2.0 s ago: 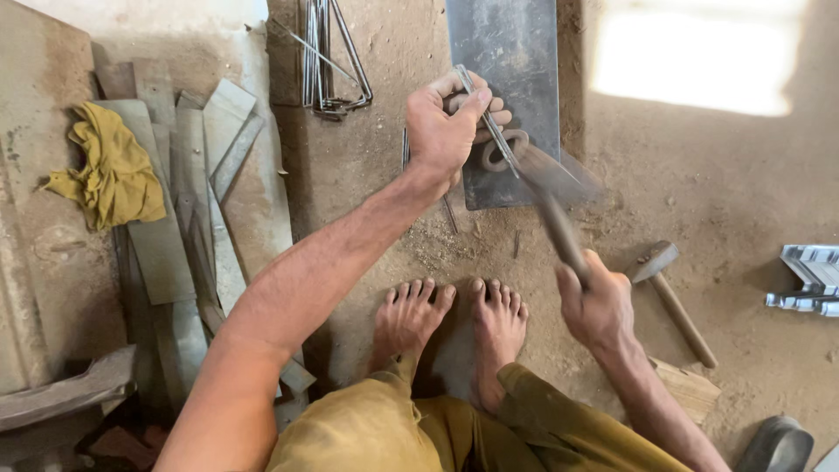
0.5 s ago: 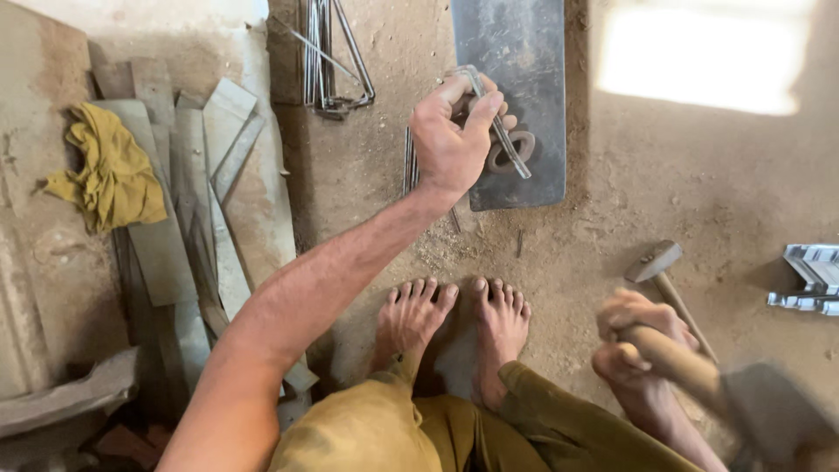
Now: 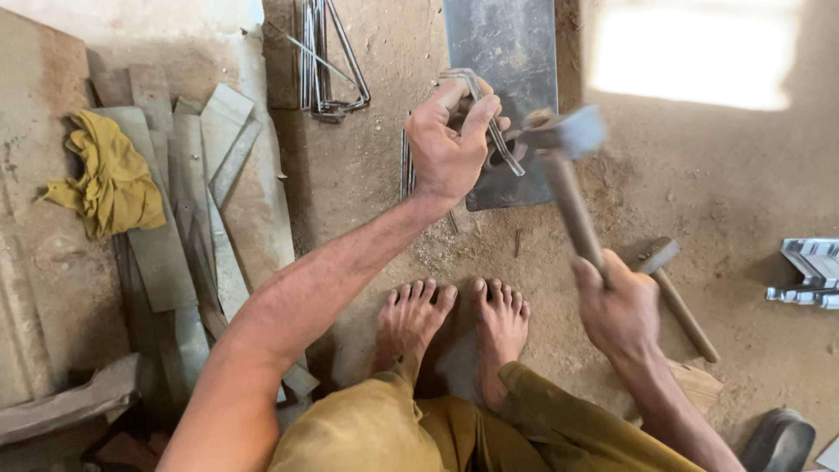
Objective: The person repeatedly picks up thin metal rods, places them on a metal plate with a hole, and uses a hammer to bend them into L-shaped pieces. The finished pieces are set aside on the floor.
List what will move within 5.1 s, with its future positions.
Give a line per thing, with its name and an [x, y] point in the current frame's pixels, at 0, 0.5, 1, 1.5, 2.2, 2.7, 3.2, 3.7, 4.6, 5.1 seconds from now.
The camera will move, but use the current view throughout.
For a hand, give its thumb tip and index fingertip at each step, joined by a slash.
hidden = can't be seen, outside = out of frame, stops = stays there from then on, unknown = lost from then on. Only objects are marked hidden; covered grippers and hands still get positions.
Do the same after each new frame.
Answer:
cross-peen hammer with wooden handle: [570, 194] [683, 362] [564, 195] [678, 323] [599, 251] [606, 194] [581, 156] [558, 121] [645, 209] [642, 222]
bunch of thin metal rods: [493, 125] [492, 126] [494, 123] [495, 123] [496, 126] [490, 83] [505, 38] [506, 42] [470, 53] outside
left hand: [490, 100]/[492, 100] [493, 101]/[492, 103] [500, 105]/[499, 110] [503, 108]/[498, 114] [503, 115]/[501, 119] [489, 50]/[489, 63] [518, 17]/[512, 19] [517, 24]/[507, 29] [463, 38]/[453, 54] outside
right hand: [579, 269]/[588, 285] [608, 284]/[602, 287] [577, 269]/[586, 283] [600, 296]/[592, 301] [577, 273]/[583, 282] [611, 262]/[602, 290] [585, 264]/[624, 227] [559, 241]/[591, 211] [588, 276]/[608, 262] [568, 274]/[580, 263]

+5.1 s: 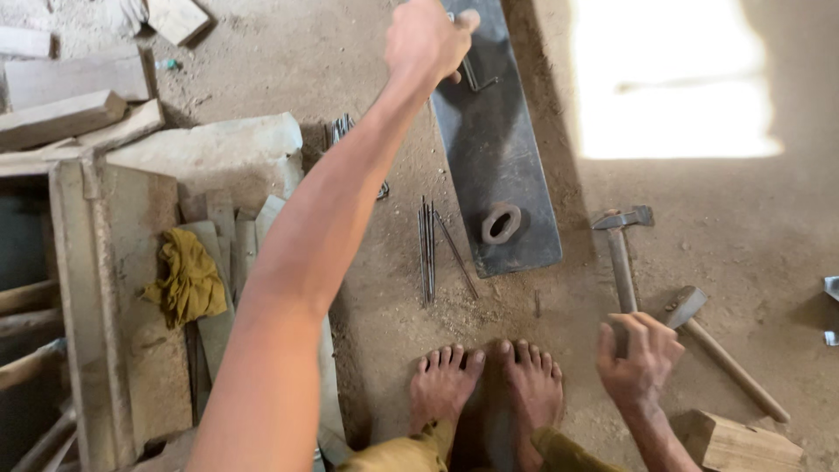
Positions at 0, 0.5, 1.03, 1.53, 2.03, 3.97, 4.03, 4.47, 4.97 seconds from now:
bunch of thin metal rods: hidden [430, 242] [436, 238] [436, 240] [445, 258] [509, 179] [506, 174] [479, 137] [477, 165]
left hand: [468, 17]/[447, 46] [413, 265]/[411, 260] [423, 262]/[427, 253] [416, 256]/[418, 252] [456, 258]/[457, 253] [524, 182]/[522, 172] [522, 178]/[519, 169] [487, 135]/[484, 132] [488, 159]/[483, 155]
right hand: [598, 330]/[609, 317] [444, 268]/[460, 245] [447, 256]/[458, 252] [434, 255]/[447, 253] [463, 300]/[463, 290] unknown

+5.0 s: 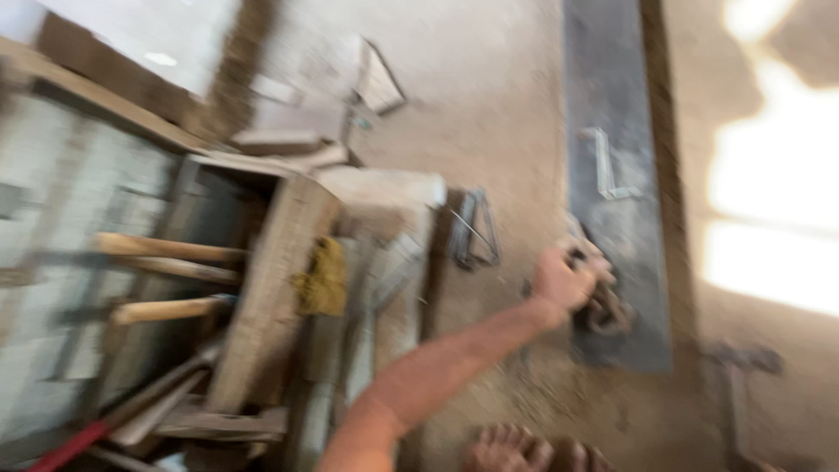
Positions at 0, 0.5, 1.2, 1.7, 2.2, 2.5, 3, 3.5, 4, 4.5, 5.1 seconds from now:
cross-peen hammer with wooden handle: [737, 400] [733, 396] [650, 356] [658, 357] [699, 417] [724, 466] [672, 361] outside [692, 377] outside outside
bunch of thin metal rods: [590, 262] [588, 280] [595, 286] [596, 287] [596, 289] [596, 287] [597, 287] [598, 289] [600, 290] stops
left hand: [603, 260]/[599, 255] [594, 272]/[590, 265] [600, 279]/[597, 274] [603, 279]/[599, 278] [602, 279]/[596, 278] [603, 282]/[596, 280] [602, 281]/[595, 281] [604, 283]/[593, 285] [605, 287]/[594, 290] [609, 289]/[596, 293] [612, 292]/[599, 300]
right hand: [704, 452]/[740, 431] outside outside outside outside outside outside outside outside outside outside

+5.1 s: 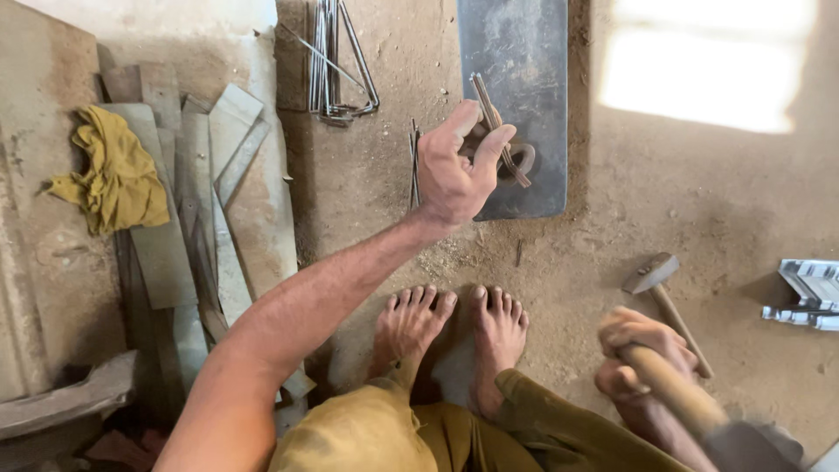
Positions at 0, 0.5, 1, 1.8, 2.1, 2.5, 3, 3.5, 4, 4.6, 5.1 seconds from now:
cross-peen hammer with wooden handle: [695, 406] [569, 218] [636, 267] [657, 226] [575, 175] [574, 186] [555, 173] [643, 220] stops
bunch of thin metal rods: [498, 130] [502, 134] [502, 136] [504, 37] [507, 39] [509, 37] [505, 29] [460, 133] [503, 198] [515, 201] [524, 203]
left hand: [507, 125]/[493, 137] [515, 131]/[493, 143] [514, 133]/[494, 142] [514, 41]/[493, 50] [517, 40]/[491, 43] [519, 40]/[491, 45] [515, 41]/[486, 46] [468, 135]/[463, 131] [502, 237]/[501, 237] [522, 220]/[531, 207] [536, 204]/[539, 200]
right hand: [613, 325]/[608, 319] [593, 288]/[597, 301] [611, 304]/[606, 302] [624, 278]/[643, 280] [569, 257]/[599, 226] [557, 256]/[587, 229] [551, 253]/[572, 225] [586, 276]/[587, 261] [473, 215]/[446, 206] [491, 210]/[476, 195] [499, 192]/[499, 171]

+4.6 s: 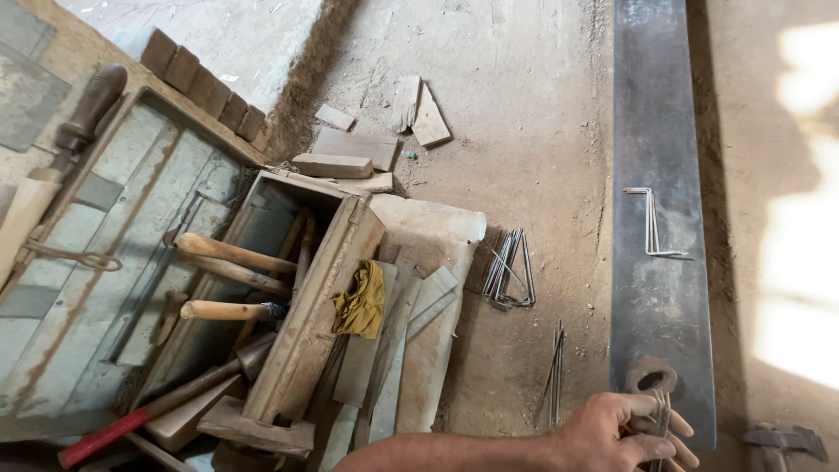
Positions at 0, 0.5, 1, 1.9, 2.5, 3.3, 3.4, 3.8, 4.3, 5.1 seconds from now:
cross-peen hammer with wooden handle: [779, 455] [779, 455] outside outside outside outside [745, 456] outside outside [750, 455]
bunch of thin metal rods: [659, 426] [670, 428] [648, 302] [629, 357] [632, 356] [637, 357] [636, 356] [638, 359] stops
left hand: [666, 448]/[678, 440] [683, 434]/[686, 431] [656, 312]/[665, 305] [630, 334]/[630, 332] [633, 334]/[632, 332] [637, 334]/[635, 334] [639, 334]/[637, 334] [637, 338]/[633, 339] [641, 339]/[634, 344] [646, 347]/[635, 353]
right hand: [631, 431]/[615, 411] [641, 414]/[642, 394] outside outside outside outside outside outside outside outside

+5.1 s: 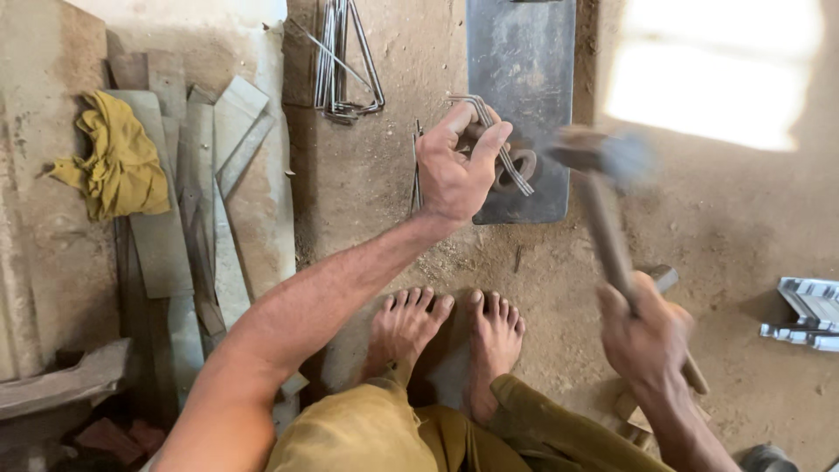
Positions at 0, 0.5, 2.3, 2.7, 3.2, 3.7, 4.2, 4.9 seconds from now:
cross-peen hammer with wooden handle: [600, 216] [705, 406] [596, 265] [576, 234] [619, 216] [653, 214] [583, 174] [578, 192]
bunch of thin metal rods: [499, 144] [502, 147] [508, 151] [507, 149] [509, 138] [521, 51] [519, 55] [520, 59]
left hand: [505, 124]/[495, 133] [507, 130]/[502, 139] [516, 143]/[501, 155] [519, 146]/[505, 153] [513, 115]/[498, 133] [534, 42]/[505, 48] [533, 44]/[503, 52] [533, 51]/[508, 51]
right hand: [604, 292]/[608, 297] [607, 318]/[614, 312] [600, 287]/[602, 298] [588, 287]/[597, 299] [608, 282]/[612, 297] [611, 282]/[648, 272] [563, 252]/[598, 223] [565, 265]/[601, 243]

